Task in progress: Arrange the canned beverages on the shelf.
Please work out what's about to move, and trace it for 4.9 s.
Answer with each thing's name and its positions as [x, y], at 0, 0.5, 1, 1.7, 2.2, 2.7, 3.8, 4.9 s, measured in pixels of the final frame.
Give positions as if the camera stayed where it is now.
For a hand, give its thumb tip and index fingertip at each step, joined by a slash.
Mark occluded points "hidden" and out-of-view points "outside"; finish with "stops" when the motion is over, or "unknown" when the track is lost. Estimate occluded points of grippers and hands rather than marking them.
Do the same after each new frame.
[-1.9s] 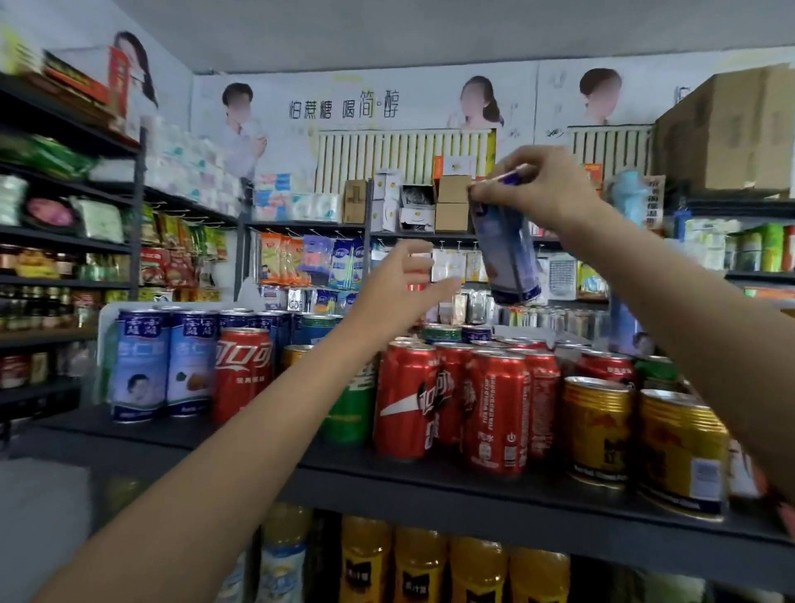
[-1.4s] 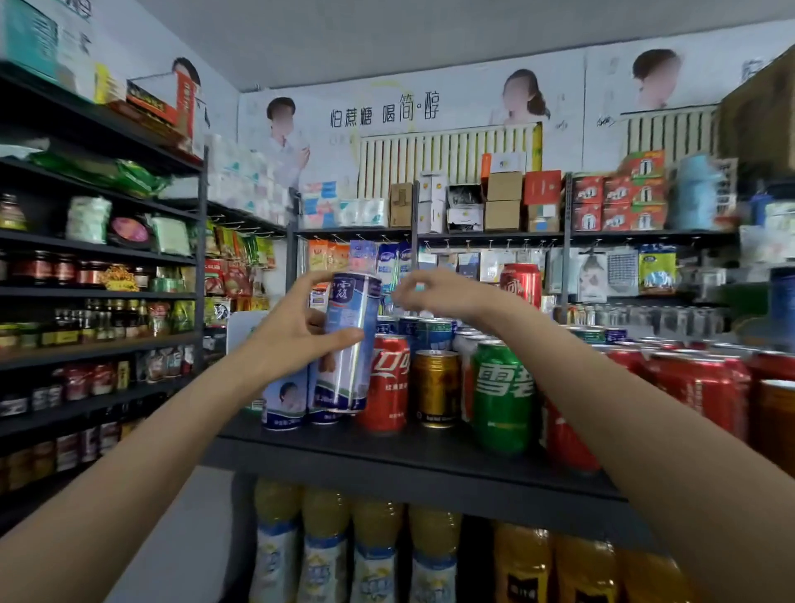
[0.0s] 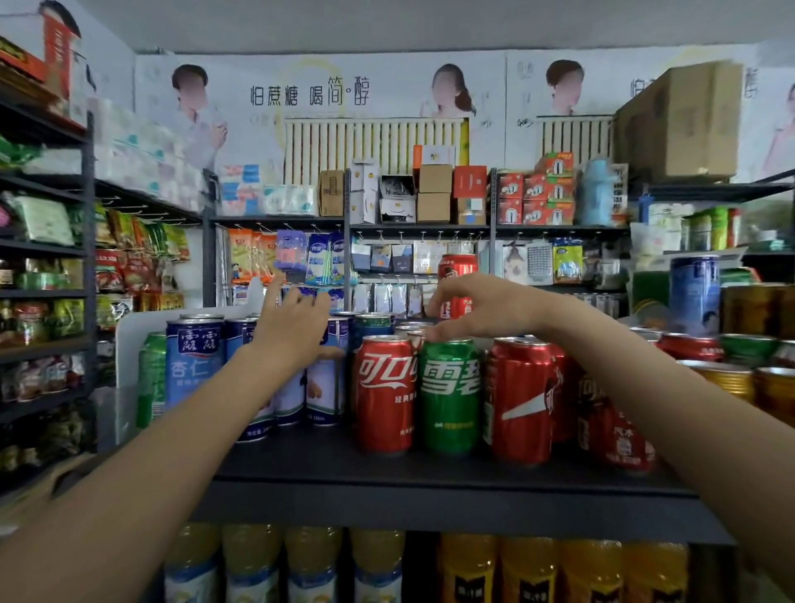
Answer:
blue almond drink can: [327, 370] [343, 373] [343, 373] [343, 373] hidden hidden hidden hidden
blue almond drink can: [694, 296] [694, 296] [698, 290] [340, 285] [315, 378] [317, 380] [310, 372] [310, 372]
red Coca-Cola can: [689, 348] [689, 348] [689, 348] [689, 348] [689, 348] [689, 348] [687, 353] [670, 350]
left hand: [350, 353]/[322, 302] [562, 307]/[560, 277] [610, 312]/[599, 274] [364, 297]/[322, 203] [335, 383]/[321, 318] [351, 358]/[322, 302] [644, 340]/[626, 338] [655, 349]/[631, 344]
right hand: [419, 336]/[423, 318] [664, 284]/[659, 231] [654, 270]/[674, 240] [334, 282]/[343, 217] [399, 283]/[392, 276] [418, 318]/[413, 301] [699, 351]/[669, 332] [671, 359]/[658, 340]

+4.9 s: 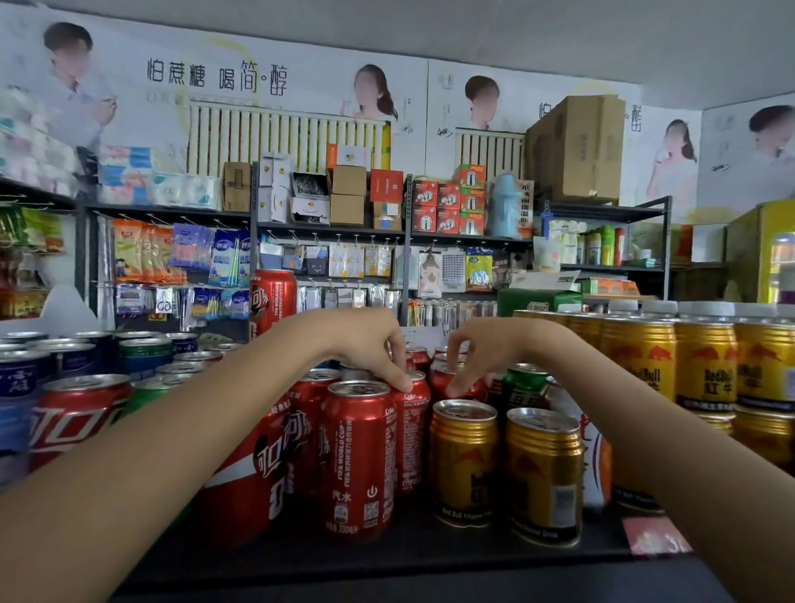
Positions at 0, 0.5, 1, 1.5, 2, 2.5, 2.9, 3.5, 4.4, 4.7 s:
white and orange Jianlibao can: hidden hidden hidden [353, 281] [243, 304] [88, 315] [455, 309] [477, 384] [493, 395] [493, 395]
white and orange Jianlibao can: [590, 445] [590, 445] [590, 445] [590, 445] [590, 445] [590, 445] [590, 445] [590, 445] [590, 445] [621, 475]
red Coca-Cola can: [456, 383] [427, 382] hidden hidden hidden hidden hidden hidden hidden hidden
left hand: [417, 388]/[407, 380] [347, 351]/[354, 355] [315, 376]/[328, 374] [351, 316]/[332, 269] [277, 333]/[247, 217] [155, 330]/[108, 227] [401, 314]/[397, 284] [429, 363]/[436, 370] [487, 425]/[467, 406] [524, 414]/[509, 371]
right hand: [445, 395]/[448, 372] [421, 387]/[420, 366] [343, 373]/[349, 366] [343, 221]/[357, 214] [216, 209]/[247, 216] [40, 279]/[109, 220] [423, 287]/[454, 237] [471, 388]/[479, 363] [541, 410]/[528, 384] [579, 421]/[559, 368]

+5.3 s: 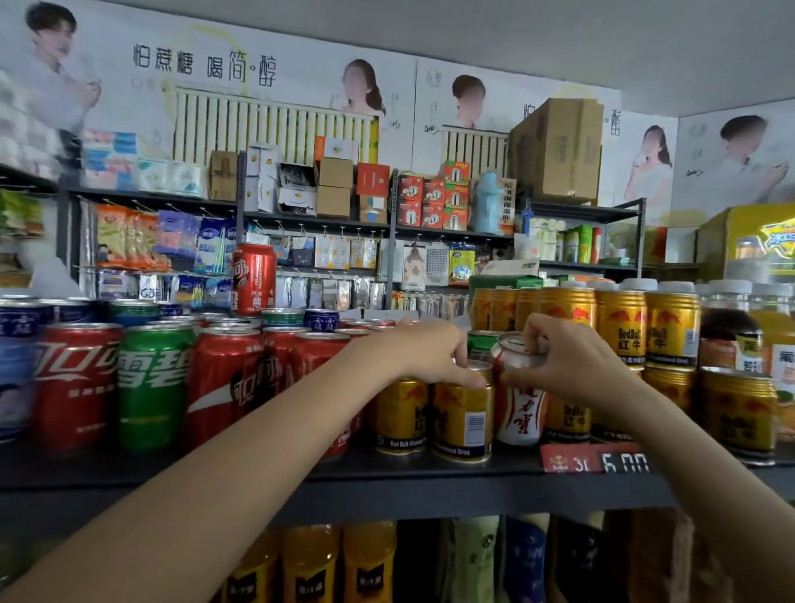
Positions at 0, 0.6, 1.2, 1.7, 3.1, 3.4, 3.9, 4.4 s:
white and orange Jianlibao can: [519, 393] [346, 280] [346, 297] [383, 342] [374, 397] stops
gold Red Bull can: [401, 414] [401, 414] [401, 414] [401, 414] [447, 406] [505, 411] [503, 400] [503, 400]
gold Red Bull can: [463, 414] [463, 414] [463, 414] [485, 407] [446, 320] [502, 324] [506, 318] [510, 317]
green Sprite can: [482, 347] [482, 347] [482, 347] [482, 347] [482, 347] [482, 347] [471, 363] [472, 363]
left hand: [490, 377]/[466, 366] [379, 266]/[364, 209] [376, 279]/[367, 238] [411, 325]/[391, 284] [397, 383]/[364, 345] [445, 357]/[435, 296] [470, 336]/[481, 320] [490, 341]/[492, 341]
right hand: [497, 373]/[526, 354] [334, 236]/[380, 209] [370, 392]/[382, 345] [458, 402]/[449, 353] [418, 366]/[465, 268] [473, 371]/[519, 271] [471, 355]/[515, 268] [484, 343]/[505, 254]

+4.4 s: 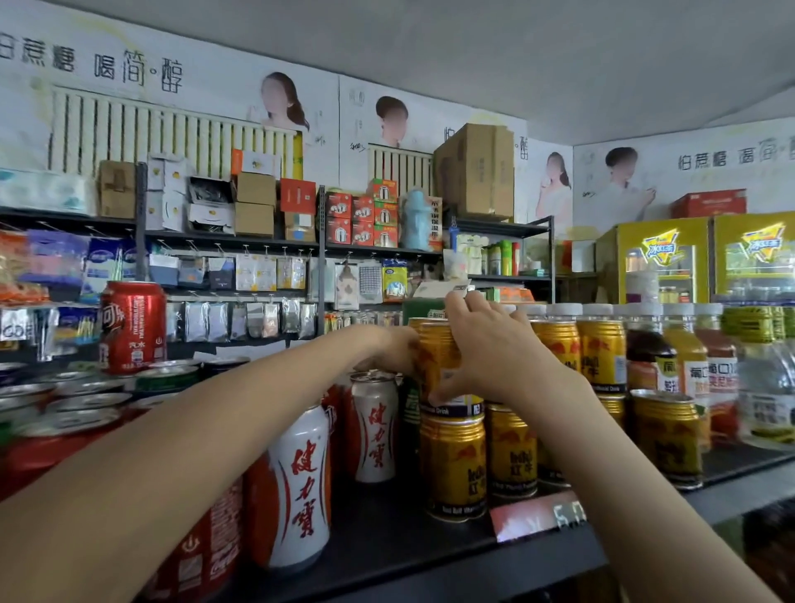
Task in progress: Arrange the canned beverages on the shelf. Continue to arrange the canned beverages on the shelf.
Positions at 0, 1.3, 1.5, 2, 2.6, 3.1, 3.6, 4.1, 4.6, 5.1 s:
gold Red Bull can: [448, 367] [445, 373] [436, 369] [439, 368] [431, 360] [393, 336] [384, 343] [389, 345] [385, 343] [395, 340]
green Sprite can: [410, 410] [365, 411] [350, 428] [345, 446] stops
left hand: [427, 383]/[430, 382] [386, 338]/[375, 324] [368, 361]/[359, 345] [377, 374]/[381, 367] [383, 384]/[370, 365] [373, 345]/[377, 320] [339, 352]/[376, 313] [367, 326]/[381, 310] [361, 330]/[378, 316] [398, 357]/[395, 367]
right hand: [422, 393]/[438, 289] [436, 441]/[411, 307] [429, 434]/[404, 313] [430, 332]/[432, 319] [416, 360]/[425, 312] [383, 340]/[393, 288] [376, 344]/[379, 298] [400, 307]/[391, 307] [397, 308]/[390, 304] [434, 350]/[421, 353]

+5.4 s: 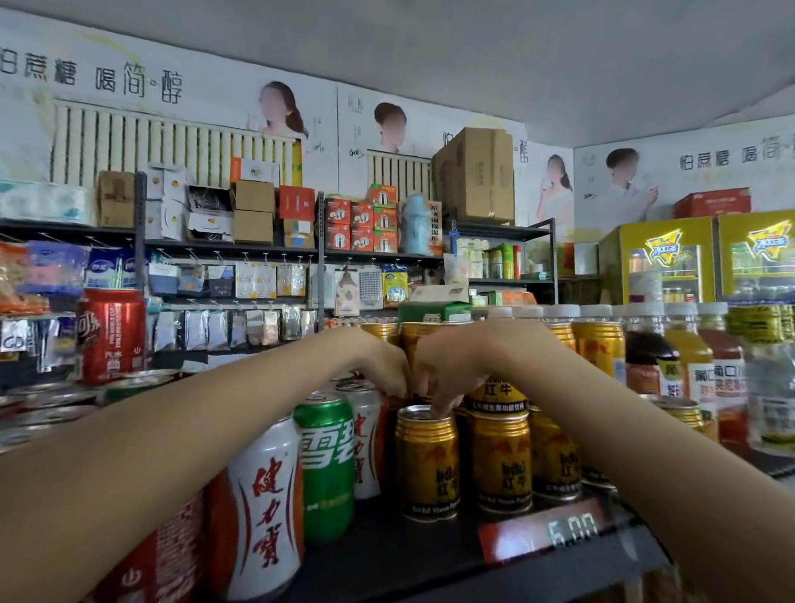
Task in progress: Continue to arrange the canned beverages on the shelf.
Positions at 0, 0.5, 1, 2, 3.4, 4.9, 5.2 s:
gold Red Bull can: [429, 461] [436, 460] [428, 456] [394, 357] [417, 373] hidden hidden
gold Red Bull can: [681, 416] [681, 416] [681, 416] [681, 416] [668, 444] hidden hidden
left hand: [406, 394]/[401, 400] [391, 386]/[383, 389] [375, 373]/[398, 377] [350, 376]/[369, 377] [520, 379]/[526, 357] outside outside
right hand: [423, 414]/[414, 391] [442, 413]/[439, 412] [430, 447]/[426, 416] [404, 327]/[394, 315] [645, 442]/[669, 404] [133, 360]/[135, 360] outside

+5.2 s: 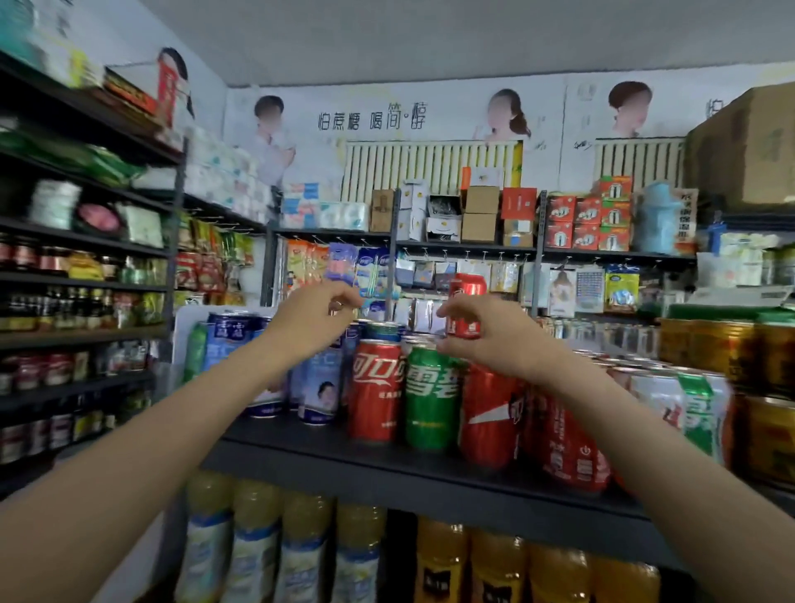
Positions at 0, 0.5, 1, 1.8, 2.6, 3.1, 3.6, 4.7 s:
red Coca-Cola can: [375, 390] [370, 392] [301, 389] [342, 389] [359, 378] stops
white and orange Jianlibao can: [656, 404] [656, 404] [656, 404] [656, 404] [656, 404] [656, 404] [656, 404] [759, 442]
gold Red Bull can: hidden hidden [337, 381] [361, 290] outside outside hidden hidden
left hand: [350, 307]/[363, 304] [333, 352]/[357, 323] [316, 387]/[320, 342] [353, 388]/[362, 335] [687, 358]/[661, 357] [685, 363]/[681, 371] [611, 339]/[630, 351] [633, 345]/[635, 350]
right hand: [432, 341]/[433, 313] [347, 383]/[367, 338] [348, 347]/[361, 335] [361, 273]/[395, 243] [727, 317]/[794, 287] [760, 374]/[774, 313] [679, 372]/[670, 336] [709, 420]/[742, 377]

